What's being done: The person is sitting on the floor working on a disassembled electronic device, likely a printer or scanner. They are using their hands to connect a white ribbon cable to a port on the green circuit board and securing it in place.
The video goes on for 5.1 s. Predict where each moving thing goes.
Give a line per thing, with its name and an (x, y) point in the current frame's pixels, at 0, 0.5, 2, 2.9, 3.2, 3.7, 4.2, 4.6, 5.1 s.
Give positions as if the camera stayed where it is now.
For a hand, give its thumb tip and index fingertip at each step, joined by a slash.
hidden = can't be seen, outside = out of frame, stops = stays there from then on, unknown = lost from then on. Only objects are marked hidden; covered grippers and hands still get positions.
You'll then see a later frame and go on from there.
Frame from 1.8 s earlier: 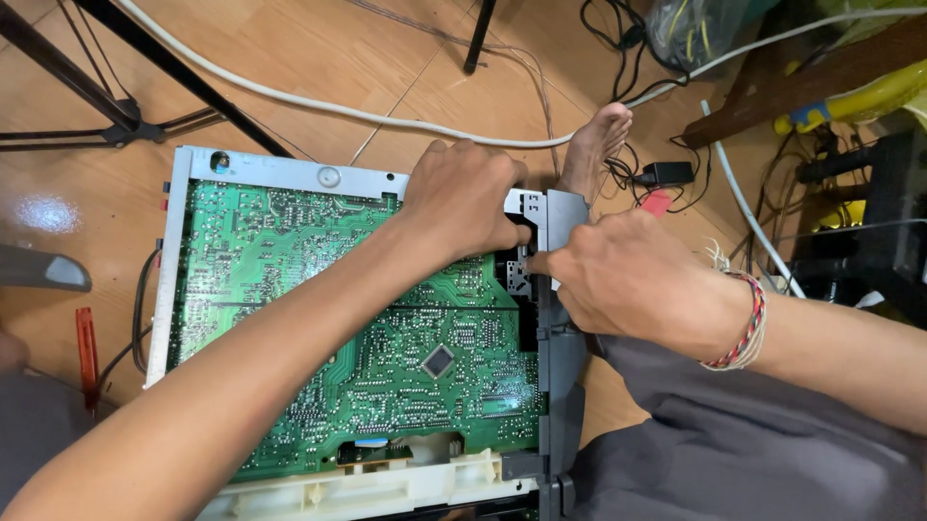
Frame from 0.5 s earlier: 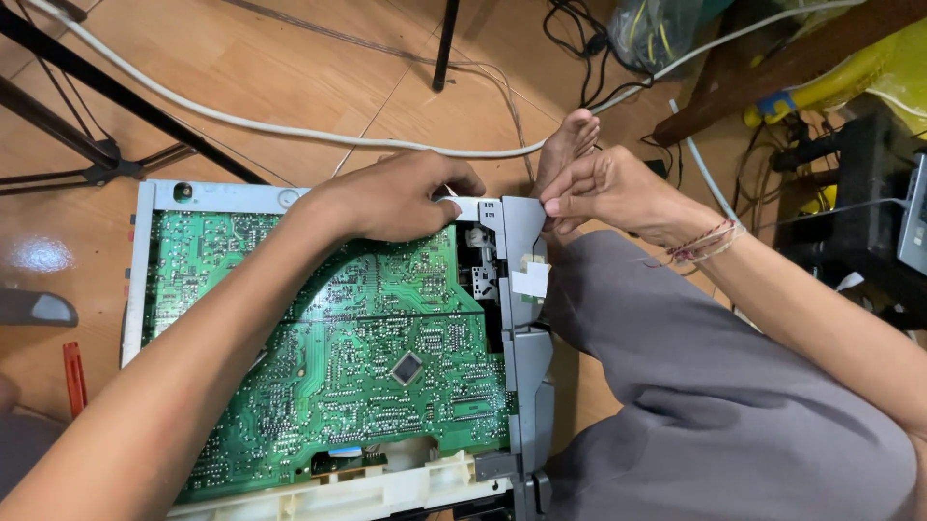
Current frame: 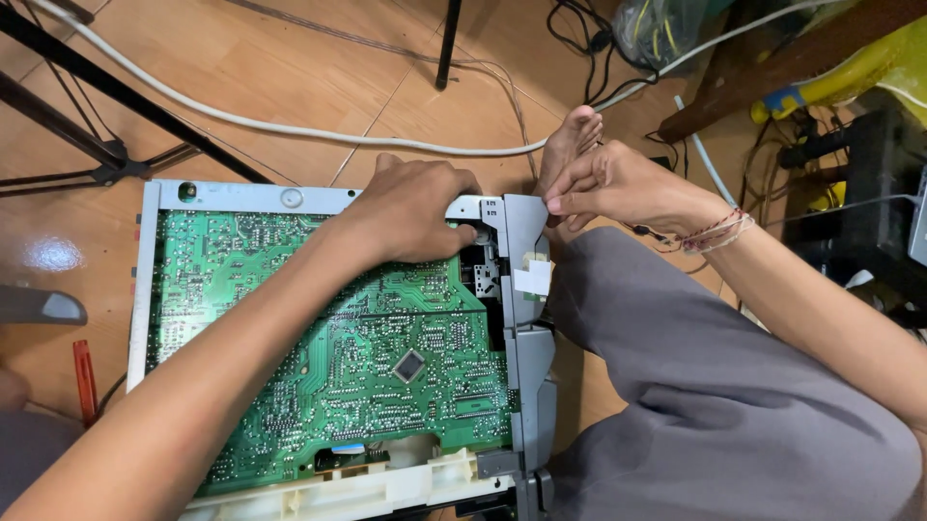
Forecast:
left hand: (465, 232)/(472, 200) (461, 230)/(463, 192) (458, 232)/(463, 241) (458, 239)/(467, 249) (458, 241)/(464, 250) (460, 231)/(460, 240) (466, 274)/(444, 265) (475, 306)/(439, 300) (485, 298)/(469, 253)

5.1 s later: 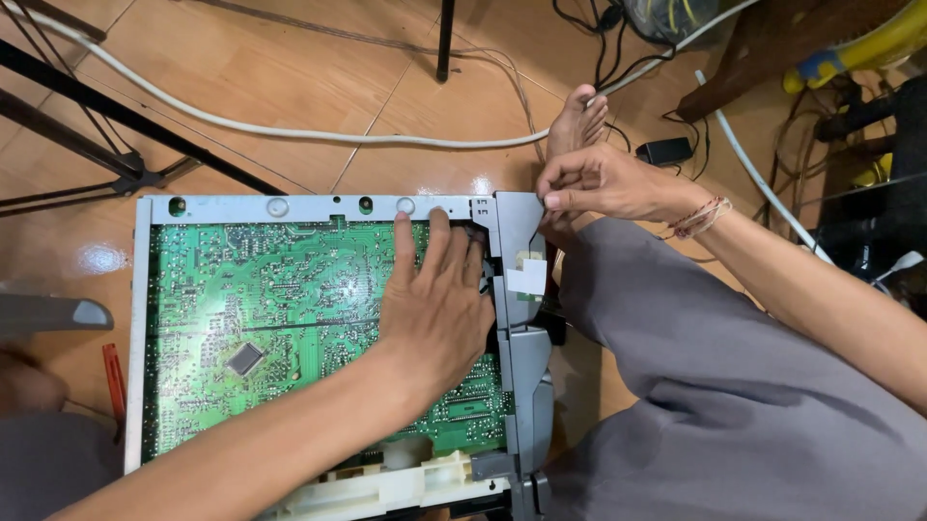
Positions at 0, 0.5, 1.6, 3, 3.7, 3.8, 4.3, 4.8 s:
left hand: (482, 298)/(467, 252) (470, 311)/(473, 246) (473, 310)/(477, 252) (443, 285)/(463, 253) (450, 285)/(464, 256) (451, 283)/(465, 256) (449, 279)/(468, 253) (451, 292)/(468, 255)

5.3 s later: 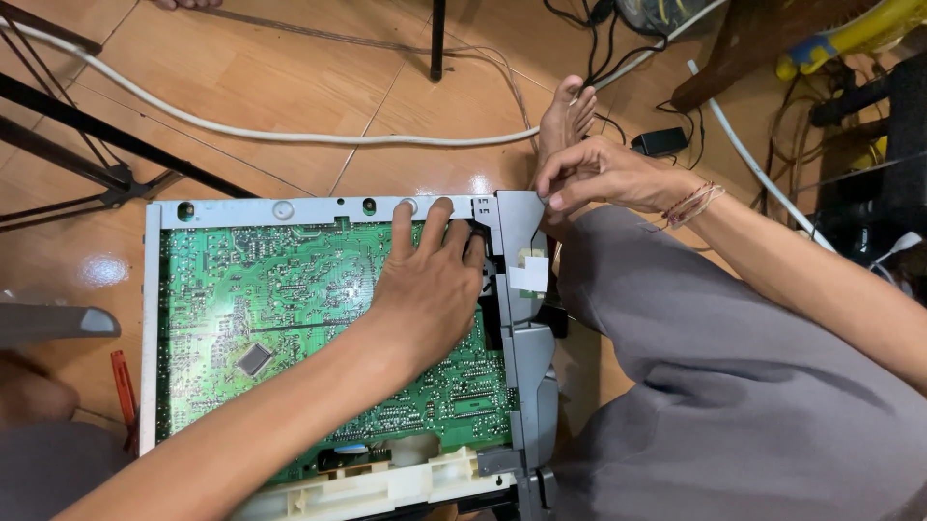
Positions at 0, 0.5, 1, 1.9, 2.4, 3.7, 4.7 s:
left hand: (449, 291)/(460, 251) (454, 262)/(466, 244) (453, 237)/(466, 235) (464, 242)/(469, 242) (480, 265)/(476, 255) (461, 258)/(466, 260) (456, 282)/(458, 265)
right hand: (557, 202)/(546, 195) (560, 197)/(549, 198) (563, 194)/(550, 199) (561, 193)/(549, 201) (522, 234)/(500, 193) (537, 306)/(516, 272) (539, 222)/(522, 196)

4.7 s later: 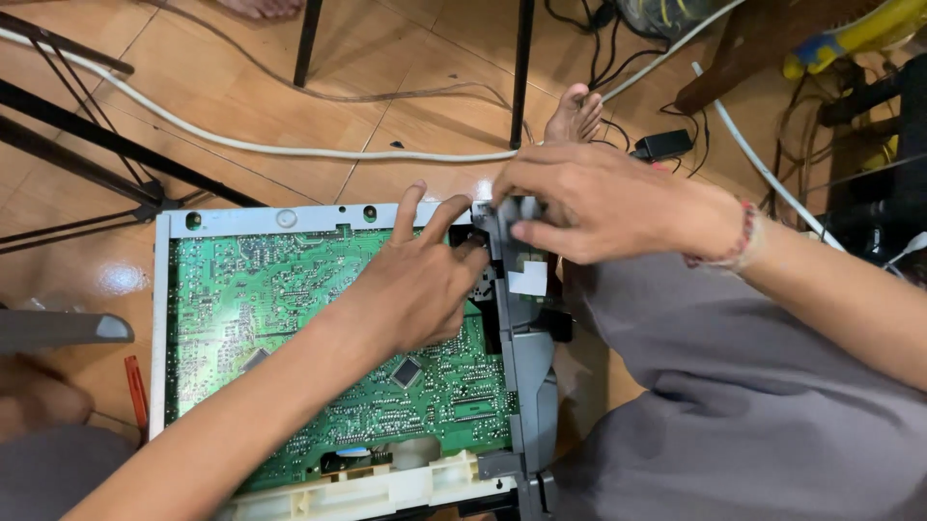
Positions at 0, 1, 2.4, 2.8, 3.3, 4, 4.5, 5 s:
left hand: (450, 289)/(451, 271) (444, 273)/(453, 275) (438, 288)/(440, 274) (456, 293)/(452, 269) (452, 289)/(450, 263) (454, 294)/(451, 267) (459, 286)/(453, 269) (470, 290)/(463, 267)
right hand: (528, 229)/(510, 203) (524, 244)/(503, 214) (503, 327)/(490, 262) (499, 332)/(490, 270) (498, 330)/(498, 274) (506, 332)/(501, 284) (497, 335)/(500, 276) (496, 337)/(507, 285)

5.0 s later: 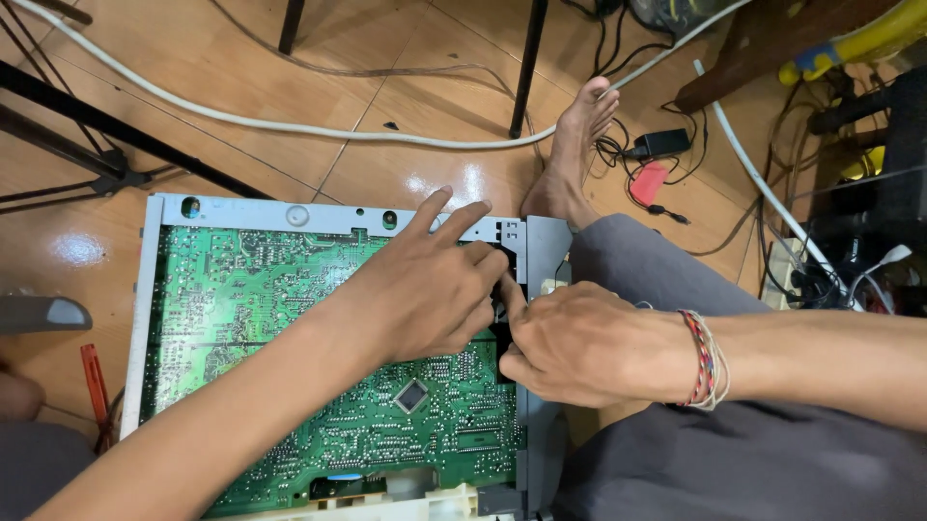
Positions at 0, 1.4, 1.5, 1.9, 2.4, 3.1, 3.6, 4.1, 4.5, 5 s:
thin black wire with small white connector: (558, 268) (509, 263) (508, 261) (500, 272) (559, 271) (556, 270) (556, 269) (562, 259) (568, 255) (570, 254)
left hand: (487, 301)/(479, 274) (498, 265)/(495, 269) (497, 263)/(494, 268) (482, 285)/(483, 270) (491, 279)/(483, 271) (489, 279)/(483, 266) (498, 310)/(475, 261) (495, 306)/(476, 276) (495, 304)/(476, 272) (501, 289)/(491, 250)
right hand: (510, 351)/(522, 293) (518, 355)/(525, 329) (517, 354)/(525, 328) (509, 356)/(515, 325) (512, 362)/(531, 367) (502, 357)/(523, 327) (586, 275)/(620, 283) (604, 260)/(629, 288) (591, 230)/(599, 259) (584, 225)/(558, 219)

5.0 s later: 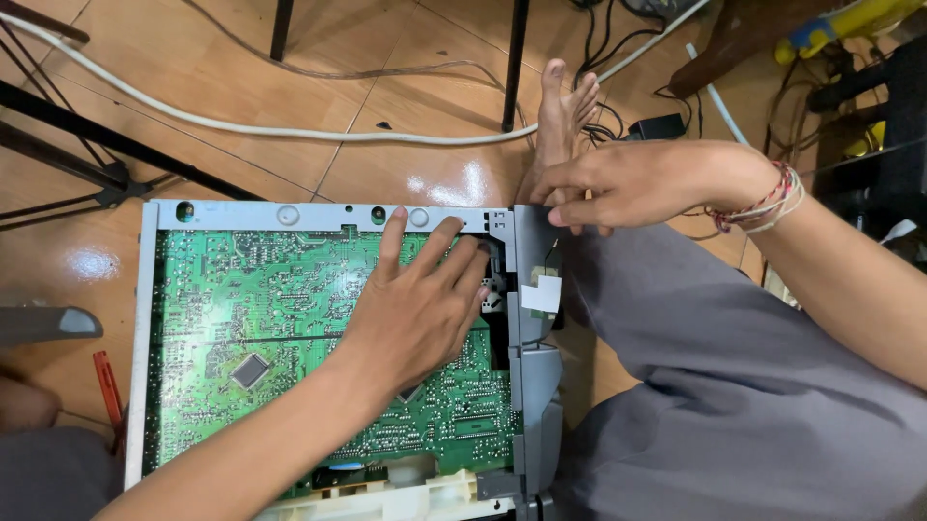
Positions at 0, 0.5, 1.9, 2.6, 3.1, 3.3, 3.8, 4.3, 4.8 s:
thin black wire with small white connector: (552, 246) (552, 247) hidden (539, 260) (435, 233) (432, 233) (426, 232) (428, 230) (428, 224)
left hand: (483, 284)/(472, 246) (476, 281)/(471, 254) (462, 275)/(464, 263) (468, 260)/(465, 257) (430, 250)/(436, 215) (430, 248)/(435, 219) (425, 244)/(428, 212) (428, 244)/(432, 212) (428, 243)/(442, 211)
right hand: (564, 216)/(541, 211) (562, 222)/(539, 212) (543, 315)/(539, 284) (531, 354)/(499, 306) (518, 311)/(489, 234) (520, 299)/(494, 234) (527, 291)/(502, 251) (492, 328)/(496, 302) (470, 301)/(468, 282)

